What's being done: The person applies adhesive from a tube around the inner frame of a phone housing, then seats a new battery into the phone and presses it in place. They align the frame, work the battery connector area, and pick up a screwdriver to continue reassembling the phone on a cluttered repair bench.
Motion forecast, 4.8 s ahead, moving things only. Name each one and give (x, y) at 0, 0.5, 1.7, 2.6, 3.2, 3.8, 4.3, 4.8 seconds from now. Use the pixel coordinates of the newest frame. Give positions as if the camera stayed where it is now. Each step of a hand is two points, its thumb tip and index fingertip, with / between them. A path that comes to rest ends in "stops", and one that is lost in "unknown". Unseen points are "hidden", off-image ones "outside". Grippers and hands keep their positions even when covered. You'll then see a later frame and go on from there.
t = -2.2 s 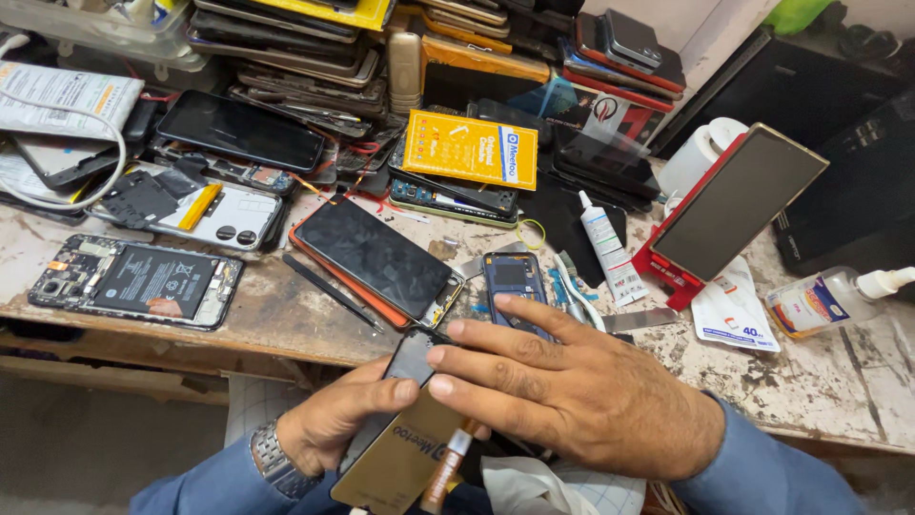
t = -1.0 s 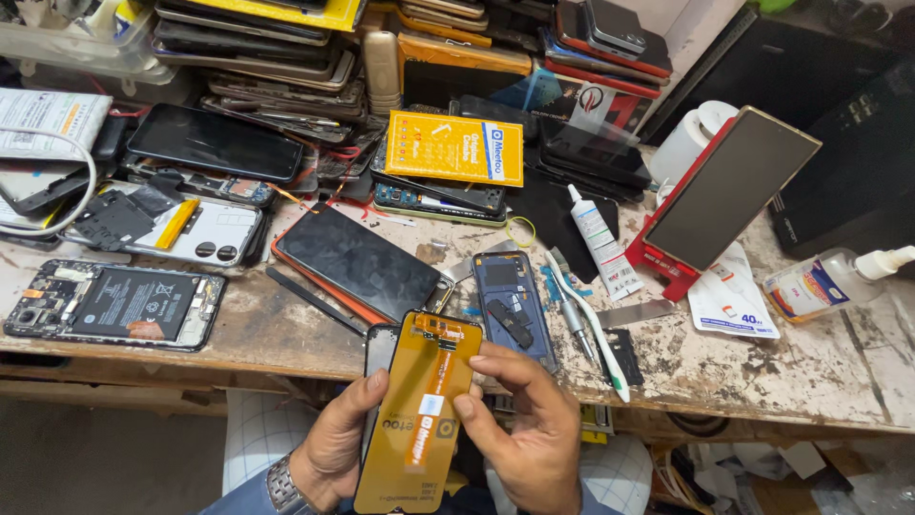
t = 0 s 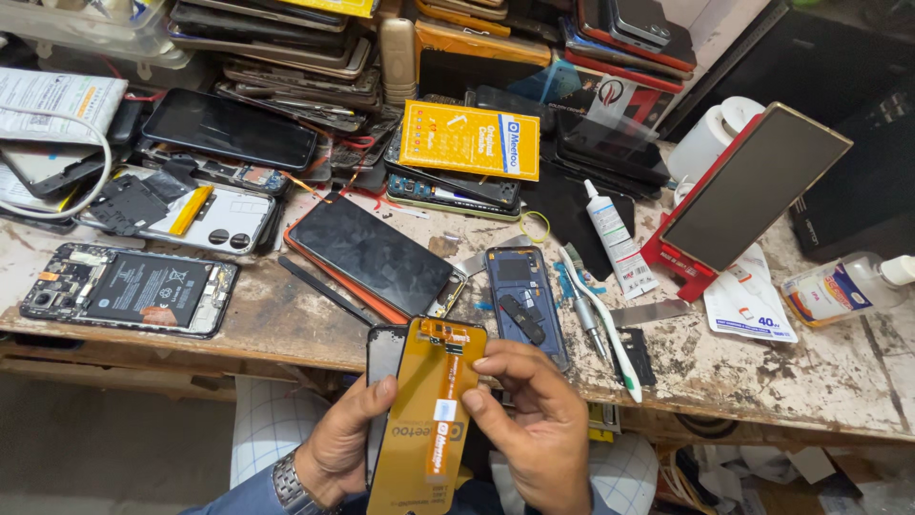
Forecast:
yellow-backed replacement phone screen: (427, 419) (435, 422) (432, 419) (369, 395) (423, 409) (428, 413) (425, 419) (425, 428)
open phone housing with battery: (383, 369) (388, 374) (387, 380) (312, 374) (373, 382) (379, 386) (376, 392) (375, 397)
left hand: (388, 378)/(438, 375) (393, 389)/(441, 369) (395, 387)/(443, 360) (310, 368)/(397, 336) (376, 387)/(455, 359) (380, 392)/(457, 364) (374, 398)/(453, 366) (376, 403)/(455, 373)
right hand: (473, 397)/(482, 365) (471, 395)/(487, 361) (470, 411)/(482, 403) (492, 193)/(497, 177) (463, 316)/(483, 316) (465, 335)/(461, 308) (465, 343)/(456, 317) (467, 348)/(460, 333)

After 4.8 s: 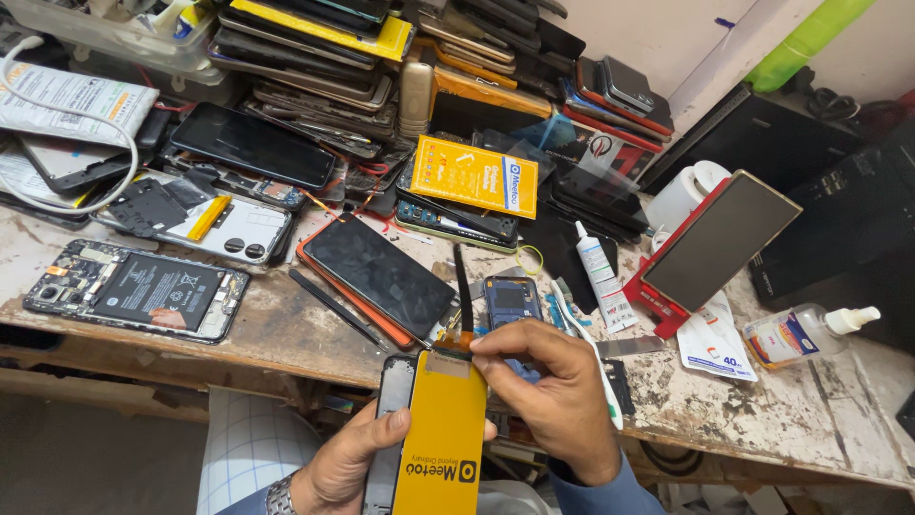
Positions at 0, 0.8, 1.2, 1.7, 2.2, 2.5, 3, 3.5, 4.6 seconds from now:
yellow-backed replacement phone screen: (442, 435) (445, 437) (445, 434) (460, 438) (479, 439) (488, 443) (465, 430) (451, 431) (467, 457)
open phone housing with battery: (395, 405) (396, 407) (397, 405) (411, 410) (428, 411) (436, 415) (419, 397) (409, 398) (423, 426)
left hand: (403, 408)/(465, 388) (404, 412)/(464, 383) (405, 410)/(465, 384) (425, 419)/(473, 387) (442, 421)/(483, 390) (452, 431)/(489, 395) (438, 405)/(462, 385) (413, 404)/(478, 396) (434, 439)/(484, 404)
right hand: (484, 362)/(479, 347) (481, 368)/(482, 353) (483, 365)/(481, 353) (494, 372)/(492, 359) (516, 377)/(512, 360) (526, 380)/(529, 373) (518, 422)/(525, 415) (538, 306)/(530, 292) (494, 398)/(492, 396)

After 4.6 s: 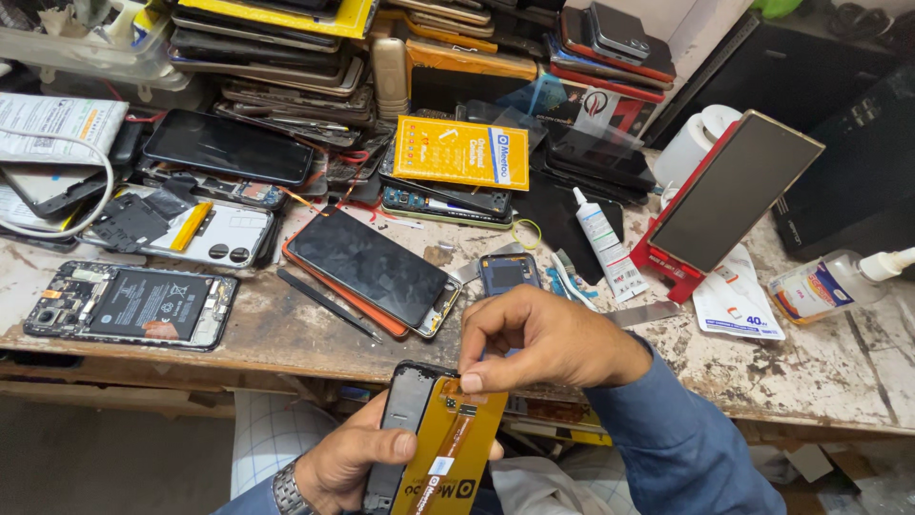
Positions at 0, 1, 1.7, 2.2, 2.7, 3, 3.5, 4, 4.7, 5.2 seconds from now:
yellow-backed replacement phone screen: (448, 451) (444, 450) (433, 452) (439, 466) (430, 458) (423, 458) (419, 455) (423, 452) (425, 456) (473, 406)
open phone housing with battery: (403, 422) (398, 421) (389, 421) (391, 432) (386, 427) (380, 427) (379, 423) (379, 420) (383, 421) (378, 393)
left hand: (406, 437)/(473, 392) (398, 435)/(474, 407) (387, 435)/(468, 404) (391, 454)/(470, 403) (383, 444)/(467, 407) (376, 442)/(462, 403) (375, 437)/(462, 403) (377, 433)/(447, 393) (382, 439)/(466, 398) unknown
right hand: (469, 389)/(471, 386) (478, 348)/(462, 349) (447, 374)/(444, 381) (445, 406)/(447, 400) (451, 391)/(433, 385) (447, 395)/(430, 375) (457, 384)/(437, 372) (431, 431)/(425, 372) (459, 358)/(439, 381) (480, 429)/(454, 404)

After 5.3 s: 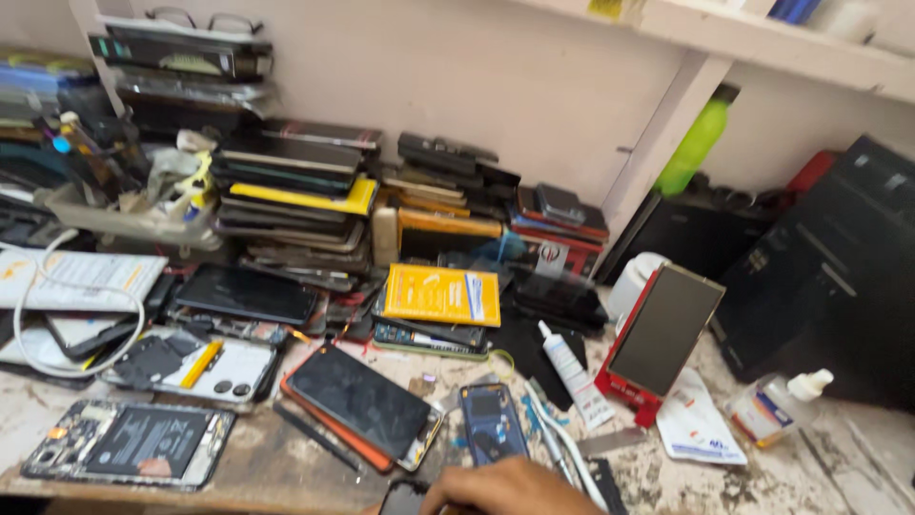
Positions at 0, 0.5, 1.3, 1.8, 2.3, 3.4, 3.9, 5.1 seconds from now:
yellow-backed replacement phone screen: (482, 509) (581, 457) (540, 505) (553, 513) (551, 510) (551, 481) outside outside
open phone housing with battery: outside (362, 490) (371, 500) (380, 509) (377, 507) (378, 497) (361, 475) (359, 476)
right hand: outside (592, 489)/(594, 440) outside/(545, 497) outside/(564, 503) outside/(562, 493) outside/(573, 472) outside/(515, 511) outside/(506, 513)

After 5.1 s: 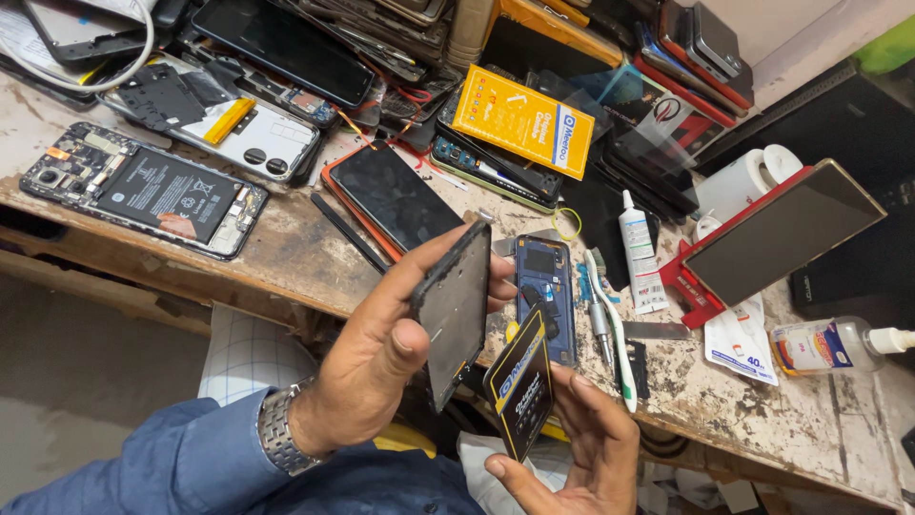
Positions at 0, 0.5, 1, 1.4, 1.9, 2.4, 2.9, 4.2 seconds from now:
yellow-backed replacement phone screen: (522, 386) (579, 373) (535, 362) (526, 358) (513, 354) (502, 334) stops
open phone housing with battery: (455, 312) (461, 317) (464, 315) (479, 318) (483, 319) (491, 329) (490, 325) (492, 340)
left hand: (406, 333)/(470, 232) (422, 348)/(478, 247) (428, 360)/(481, 255) (443, 376)/(492, 260) (448, 374)/(491, 262) (461, 387)/(503, 264) (467, 390)/(507, 268) (477, 309)/(511, 279)
right hand: (489, 457)/(576, 382) (515, 447)/(564, 345) (468, 434)/(555, 359) (457, 429)/(544, 362) (448, 432)/(519, 366) (442, 428)/(501, 361) (442, 417)/(497, 351) (485, 399)/(551, 341)

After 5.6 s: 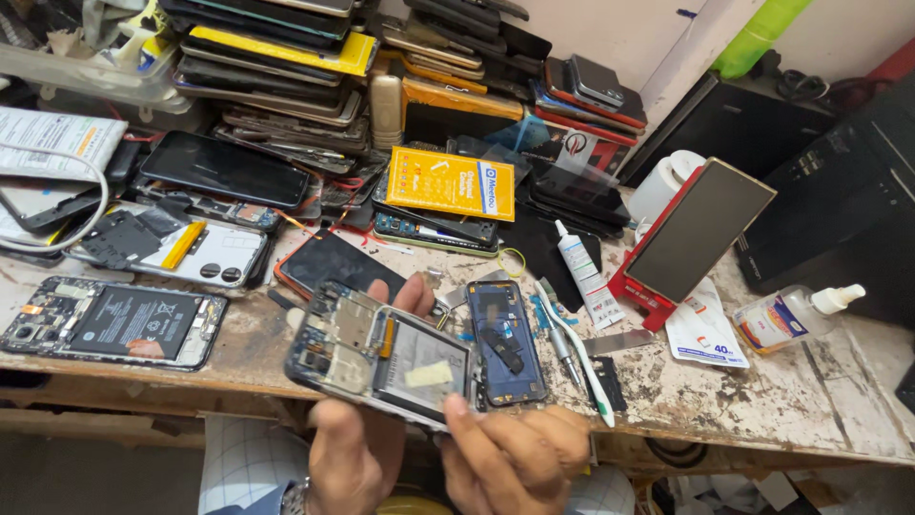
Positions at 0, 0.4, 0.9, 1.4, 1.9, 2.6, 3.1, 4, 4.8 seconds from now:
open phone housing with battery: (383, 356) (355, 350) (347, 349) (347, 358) (353, 358) (350, 359) (354, 364) (354, 367) (369, 368)
left hand: (320, 403)/(372, 283) (328, 331)/(369, 274) (319, 319)/(372, 274) (316, 333)/(376, 286) (326, 337)/(392, 301) (332, 341)/(375, 288) (336, 347)/(372, 289) (342, 351)/(374, 295) (355, 341)/(409, 325)
right hand: (448, 418)/(450, 408) (381, 446)/(389, 432) (459, 417)/(467, 392) (422, 413)/(418, 383) (430, 421)/(432, 403) (461, 414)/(463, 398) (439, 430)/(441, 413) (427, 430)/(436, 411) (416, 447)/(406, 428)

